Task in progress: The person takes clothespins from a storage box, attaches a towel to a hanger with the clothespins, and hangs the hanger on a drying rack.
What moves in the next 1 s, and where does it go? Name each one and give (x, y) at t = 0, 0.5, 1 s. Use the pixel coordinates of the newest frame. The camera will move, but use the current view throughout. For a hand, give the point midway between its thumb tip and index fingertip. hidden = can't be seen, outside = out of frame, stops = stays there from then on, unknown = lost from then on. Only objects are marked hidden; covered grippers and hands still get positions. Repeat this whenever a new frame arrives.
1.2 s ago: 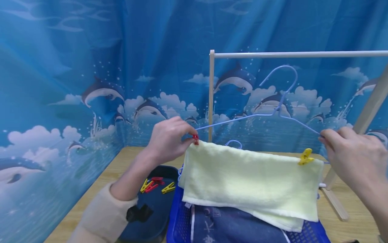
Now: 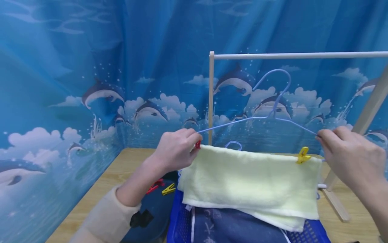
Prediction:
red clothespin: (198, 144) (198, 144) (203, 136)
right hand: (322, 138) (321, 144) (330, 138)

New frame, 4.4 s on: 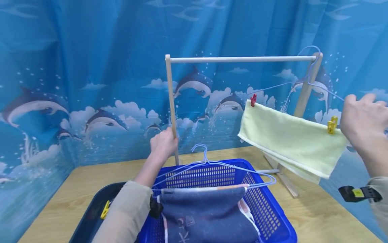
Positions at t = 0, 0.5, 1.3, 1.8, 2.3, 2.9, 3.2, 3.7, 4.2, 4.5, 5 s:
light blue wire hanger: (304, 82) (295, 89) (297, 89) stops
pale yellow towel: (291, 140) (283, 141) (283, 143) (285, 141) stops
red clothespin: (253, 100) (254, 101) (255, 102) (263, 103) stops
yellow clothespin: (332, 125) (319, 131) hidden hidden (310, 133) stops
left hand: (174, 137) (174, 137) (174, 138) (171, 147) (164, 167) (155, 205) (156, 217) stops
right hand: (354, 110) (336, 115) (321, 108) (301, 115) (266, 140) (254, 159) (254, 164) (254, 172) stops

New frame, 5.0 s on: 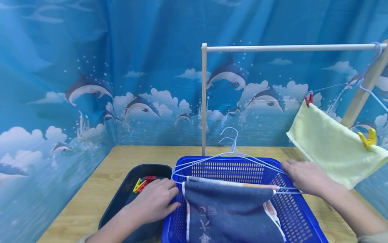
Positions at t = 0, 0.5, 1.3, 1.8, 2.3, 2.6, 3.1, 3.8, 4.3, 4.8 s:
light blue wire hanger: (234, 153) (233, 148) (231, 154) (240, 147) (241, 145) (245, 144) (257, 138) (249, 139) (247, 145) (248, 145)
navy towel with lettering: (233, 213) (232, 213) (232, 215) (231, 212) (232, 211) (232, 209) (237, 206) stops
right hand: (289, 174) (289, 170) (284, 173) (293, 173) (294, 167) (296, 165) (306, 163) (301, 163) (302, 165) (294, 167)

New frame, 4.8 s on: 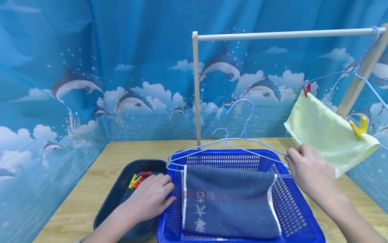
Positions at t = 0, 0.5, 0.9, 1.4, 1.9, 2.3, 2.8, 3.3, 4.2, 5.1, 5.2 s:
light blue wire hanger: (243, 138) (253, 127) (252, 125) (260, 113) (266, 104) (263, 107) (261, 109) stops
navy towel with lettering: (230, 202) (234, 199) (234, 196) (235, 189) (238, 181) (237, 183) stops
right hand: (289, 159) (299, 150) (301, 147) (309, 137) (314, 127) (309, 129) (306, 131) (308, 131) stops

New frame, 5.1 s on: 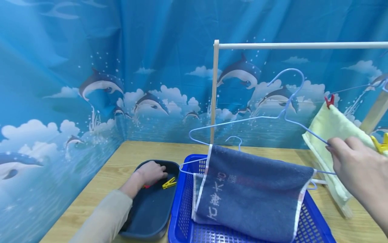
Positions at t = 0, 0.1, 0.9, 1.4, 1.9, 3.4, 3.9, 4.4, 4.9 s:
light blue wire hanger: (280, 117) (280, 118) (279, 117) (277, 118) (275, 117) (270, 119) (270, 121) (268, 123) (271, 124)
red clothespin: hidden hidden (162, 167) (162, 158) (165, 153) (189, 149) (204, 152) (207, 148) (208, 149)
left hand: (161, 177) (160, 177) (162, 170) (160, 162) (161, 157) (187, 153) (202, 154) (206, 150) (207, 150)

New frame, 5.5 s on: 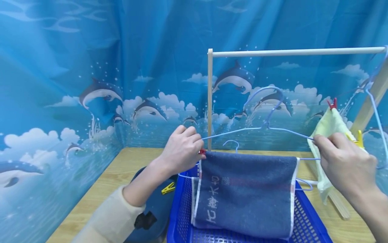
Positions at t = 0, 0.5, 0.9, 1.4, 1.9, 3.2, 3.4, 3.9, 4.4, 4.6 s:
light blue wire hanger: (264, 128) (266, 128) (267, 128) (267, 122) (263, 119) (255, 125) (255, 125) (253, 126) (256, 125) (260, 124)
left hand: (203, 153) (204, 153) (205, 152) (206, 148) (205, 150) (187, 153) (186, 153) (184, 153) (172, 154) (166, 157)
right hand: (322, 143) (323, 140) (326, 139) (323, 140) (319, 142) (310, 141) (310, 141) (309, 140) stops

